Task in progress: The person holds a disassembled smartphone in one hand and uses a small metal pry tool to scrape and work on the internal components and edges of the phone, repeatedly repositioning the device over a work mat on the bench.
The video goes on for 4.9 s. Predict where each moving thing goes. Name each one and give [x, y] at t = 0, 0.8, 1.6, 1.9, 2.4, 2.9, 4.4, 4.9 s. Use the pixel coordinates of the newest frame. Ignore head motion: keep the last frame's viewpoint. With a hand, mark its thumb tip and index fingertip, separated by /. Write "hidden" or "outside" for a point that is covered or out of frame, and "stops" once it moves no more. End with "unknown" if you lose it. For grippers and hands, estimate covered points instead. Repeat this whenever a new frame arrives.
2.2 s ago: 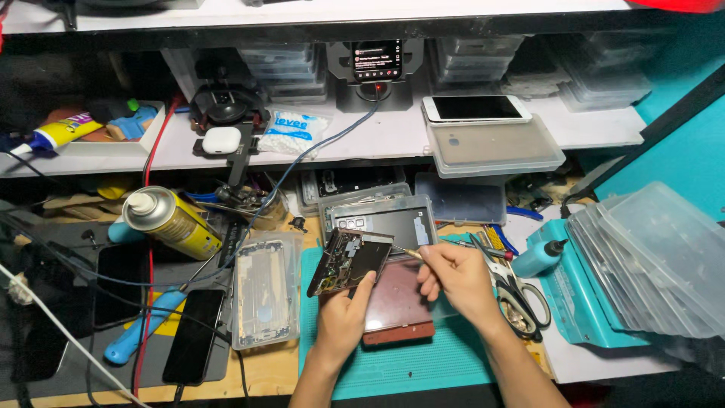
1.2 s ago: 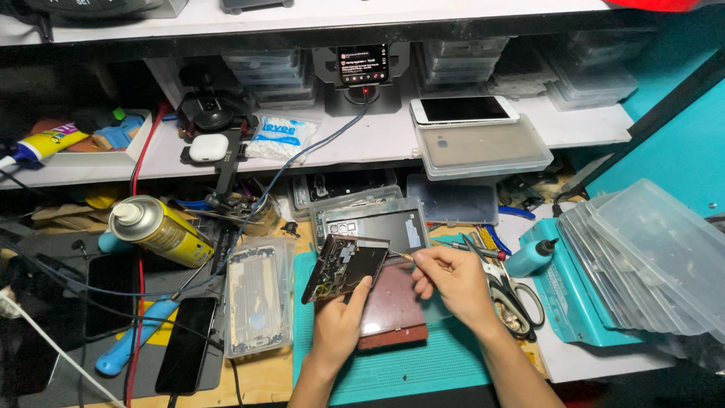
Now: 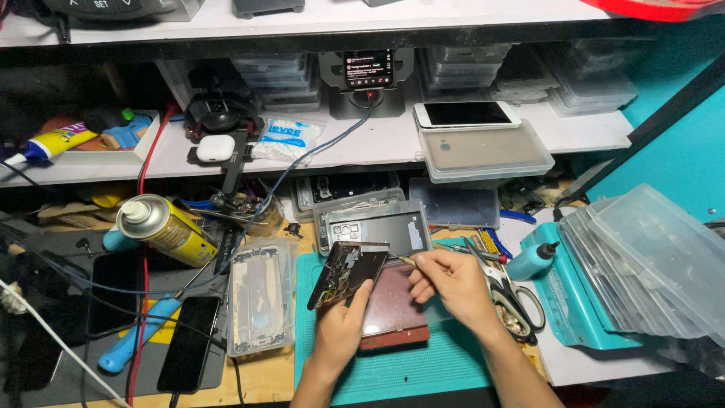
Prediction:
disassembled smartphone: [349, 272] [317, 262] [288, 271] [302, 271] [336, 267] [352, 264] [309, 263] [314, 264]
thin metal pry tool: [415, 263] [421, 271] [413, 274] [412, 261] [387, 264] [402, 264] [408, 274] [395, 264]
left hand: [367, 288]/[372, 296] [348, 281]/[354, 281] [309, 291]/[313, 276] [321, 292]/[327, 281] [358, 291]/[363, 283] [371, 289]/[376, 280] [333, 282]/[334, 262] [333, 283]/[334, 264]
right hand: [418, 263]/[411, 259] [415, 275]/[406, 268] [403, 280]/[395, 266] [403, 265]/[398, 268] [388, 273]/[386, 260] [402, 269]/[403, 263] [416, 278]/[420, 274] [413, 273]/[395, 263]

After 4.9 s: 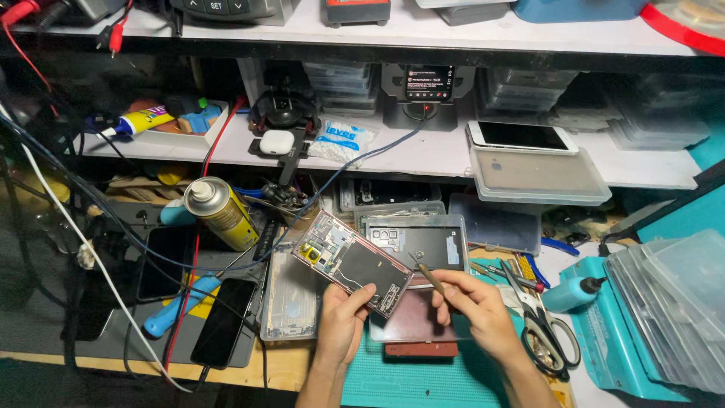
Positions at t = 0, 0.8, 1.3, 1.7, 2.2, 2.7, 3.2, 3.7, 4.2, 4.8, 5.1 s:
disassembled smartphone: [353, 265] [404, 320] [397, 330] [392, 264] [380, 266] [368, 265] [367, 263] [371, 262] [369, 266] [412, 287] [408, 287]
thin metal pry tool: [432, 278] [467, 260] [459, 274] [469, 262] [461, 266] [455, 285] [448, 288] [440, 294] [440, 296] [434, 293] [437, 288]
left hand: [370, 287]/[372, 269] [402, 326]/[415, 306] [360, 281]/[406, 290] [361, 287]/[395, 270] [393, 279]/[410, 272] [382, 276]/[394, 268] [384, 272]/[389, 258] [383, 273]/[394, 264] [385, 277]/[395, 267] [404, 292]/[411, 258] [406, 289]/[413, 257]
right hand: [449, 289]/[431, 276] [462, 267]/[449, 268] [450, 280]/[440, 286] [452, 268]/[446, 270] [452, 270]/[442, 271] [461, 274]/[439, 271] [437, 292]/[430, 274] [436, 298]/[432, 281] [433, 298]/[429, 281] [432, 287]/[423, 291] [436, 285]/[429, 294]

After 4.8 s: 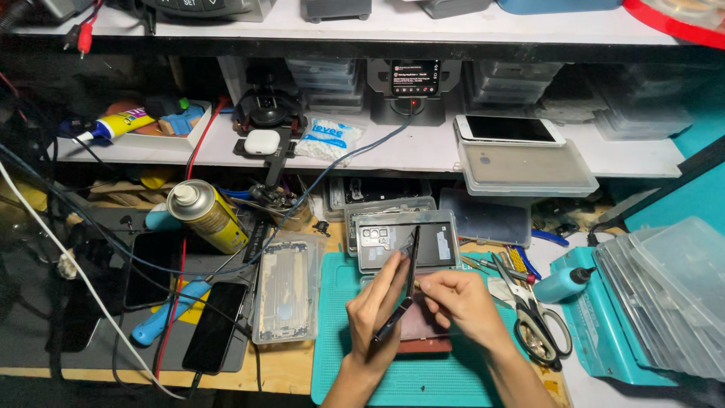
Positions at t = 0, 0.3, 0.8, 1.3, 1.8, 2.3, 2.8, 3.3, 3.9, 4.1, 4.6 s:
disassembled smartphone: [403, 286] [399, 286] [393, 284] [391, 282] [393, 276] [390, 271] [392, 273] [389, 272] [384, 274] [382, 275] [335, 266]
thin metal pry tool: [426, 290] [429, 284] [427, 286] [424, 285] [433, 284] [431, 285] [441, 287] [430, 285] [428, 287] [427, 288] [435, 285]
left hand: [396, 290]/[401, 256] [397, 288]/[403, 255] [401, 281]/[396, 253] [403, 278]/[399, 253] [407, 279]/[406, 267] [403, 278]/[407, 274] [405, 278]/[408, 277] [403, 278]/[405, 277] [399, 280]/[401, 275] [396, 281]/[398, 277] [355, 273]/[359, 265]
right hand: [424, 284]/[415, 288] [428, 282]/[421, 291] [431, 278]/[424, 293] [433, 284]/[427, 289] [437, 285]/[429, 278] [435, 283]/[425, 288] [435, 287]/[428, 281] [433, 285]/[424, 283] [429, 289]/[420, 284] [429, 289]/[418, 282] [439, 284]/[421, 278]

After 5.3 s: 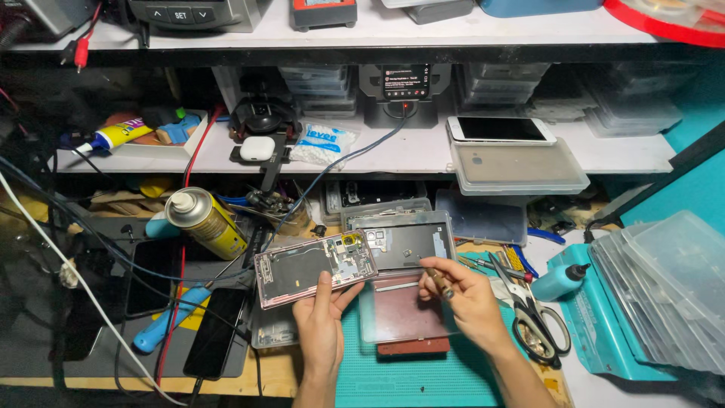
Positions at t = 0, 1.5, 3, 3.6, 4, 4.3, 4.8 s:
disassembled smartphone: [315, 267] [355, 269] [387, 290] [393, 290] [402, 290] [394, 289] [390, 287]
thin metal pry tool: [438, 280] [417, 288] [415, 290] [418, 292] [424, 290] [419, 290] [431, 291]
left hand: [324, 276]/[341, 268] [364, 280]/[377, 272] [387, 297]/[380, 260] [388, 310]/[394, 261] [397, 312]/[403, 262] [389, 298]/[394, 258] [392, 287]/[387, 252]
right hand: [430, 282]/[421, 265] [411, 294]/[416, 281] [424, 278]/[411, 301] [423, 291]/[418, 298] [431, 288]/[425, 295] [428, 289]/[421, 296] [428, 292]/[421, 285]

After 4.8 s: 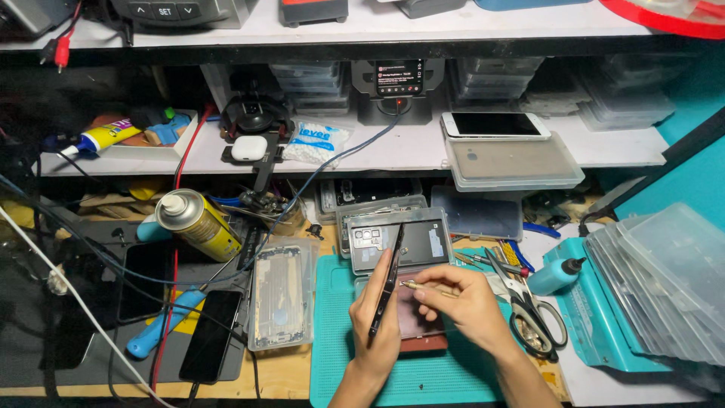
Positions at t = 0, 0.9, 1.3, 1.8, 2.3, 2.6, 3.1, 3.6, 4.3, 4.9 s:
disassembled smartphone: [387, 287] [386, 279] [385, 278] [382, 279] [377, 279] [370, 278] [323, 267] [316, 268] [343, 273] [360, 279]
thin metal pry tool: [428, 289] [421, 283] [428, 288] [417, 287] [423, 288] [414, 287] [434, 291] [437, 273] [447, 274] [423, 289]
left hand: [389, 286]/[383, 251] [397, 278]/[392, 252] [396, 277]/[390, 250] [391, 278]/[387, 249] [387, 279]/[381, 248] [379, 279]/[377, 259] [335, 274]/[340, 260] [331, 278]/[342, 269] [357, 282]/[365, 274] [376, 289]/[377, 283]
right hand: [426, 291]/[418, 284] [425, 283]/[417, 282] [421, 286]/[414, 283] [422, 284]/[410, 285] [416, 288]/[407, 279] [417, 291]/[408, 286] [436, 287]/[419, 271] [424, 282]/[420, 276] [441, 279]/[440, 269] [418, 290]/[413, 276]

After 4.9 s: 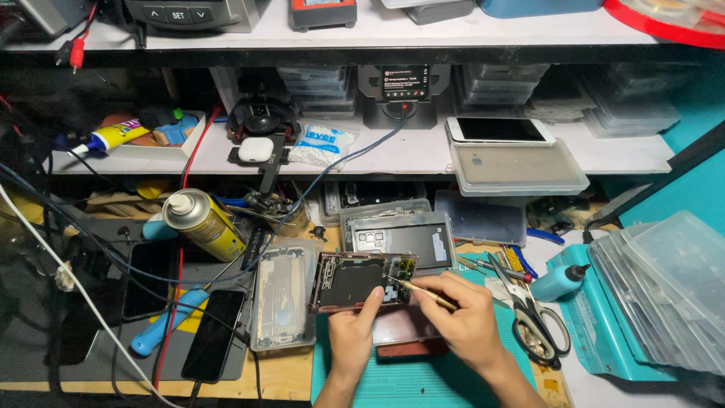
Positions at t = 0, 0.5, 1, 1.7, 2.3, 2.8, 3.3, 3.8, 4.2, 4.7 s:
disassembled smartphone: [362, 282] [362, 285] [395, 294] [400, 292] [402, 295] [401, 295] [402, 295] [393, 298] [387, 292] [400, 285]
thin metal pry tool: [426, 294] [425, 294] [422, 287] [425, 287] [427, 289] [426, 287] [431, 288] [432, 283] [430, 282] [437, 283]
left hand: [379, 293]/[380, 286] [378, 295]/[378, 288] [395, 301]/[392, 266] [398, 302]/[398, 267] [402, 304]/[398, 268] [396, 306]/[399, 268] [393, 306]/[399, 266] [392, 301]/[393, 263] [399, 288]/[395, 258] [412, 290]/[410, 279]
right hand: [420, 294]/[416, 281] [418, 294]/[414, 281] [432, 284]/[416, 285] [432, 283]/[421, 296] [434, 284]/[422, 292] [433, 285]/[421, 286] [433, 291]/[424, 285] [432, 286]/[422, 281] [437, 283]/[425, 279] [445, 282]/[436, 285]

